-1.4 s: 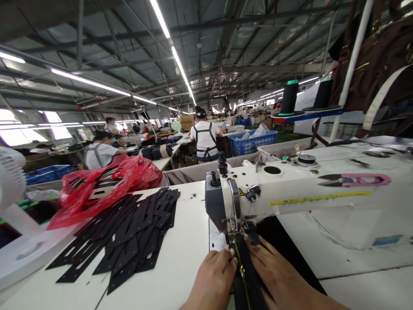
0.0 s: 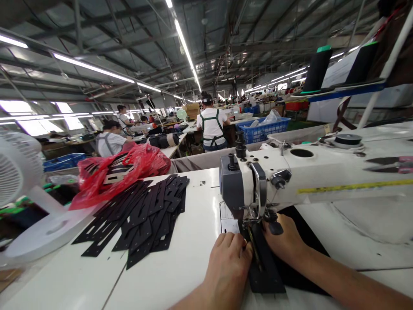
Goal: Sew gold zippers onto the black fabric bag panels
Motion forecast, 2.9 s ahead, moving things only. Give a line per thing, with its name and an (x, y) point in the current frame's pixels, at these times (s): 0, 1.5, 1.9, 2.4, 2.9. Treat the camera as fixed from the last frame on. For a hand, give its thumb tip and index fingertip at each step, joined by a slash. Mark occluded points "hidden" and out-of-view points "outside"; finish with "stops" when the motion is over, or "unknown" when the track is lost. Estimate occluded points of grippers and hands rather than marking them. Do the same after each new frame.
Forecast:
black fabric panel with gold zipper: (271, 258) (275, 227) (271, 225) stops
left hand: (249, 252)/(253, 248) (245, 241)/(250, 240) (248, 243)/(251, 242) (244, 240)/(249, 240) (242, 239)/(247, 239)
right hand: (259, 220)/(260, 231) (266, 238)/(247, 228) (264, 234)/(247, 228) (264, 229)/(256, 235) (264, 229)/(258, 235)

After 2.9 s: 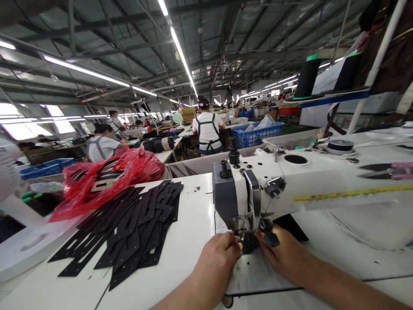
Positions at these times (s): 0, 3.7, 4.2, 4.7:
black fabric panel with gold zipper: (266, 232) hidden (300, 271) (295, 279)

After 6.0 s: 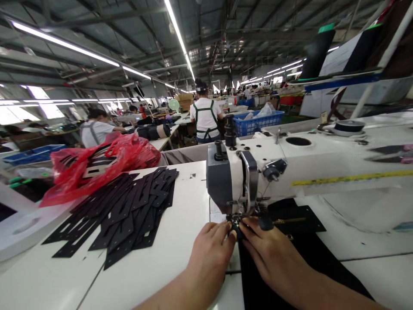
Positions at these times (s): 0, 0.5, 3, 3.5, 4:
black fabric panel with gold zipper: (290, 257) (291, 257) (272, 277) (278, 276) (278, 253)
left hand: (235, 239)/(239, 235) (237, 237)/(239, 234) (249, 240)/(252, 230) (242, 237)/(248, 239) (236, 273)/(240, 276)
right hand: (250, 237)/(236, 228) (248, 235)/(237, 229) (302, 253)/(292, 252) unknown

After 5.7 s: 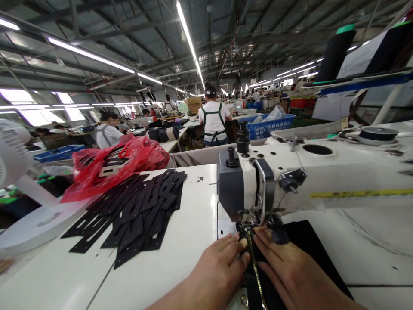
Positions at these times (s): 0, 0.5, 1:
black fabric panel with gold zipper: (281, 267) (283, 275) (287, 278)
right hand: (269, 258)/(251, 239) (268, 257)/(249, 239) (264, 244)/(246, 233)

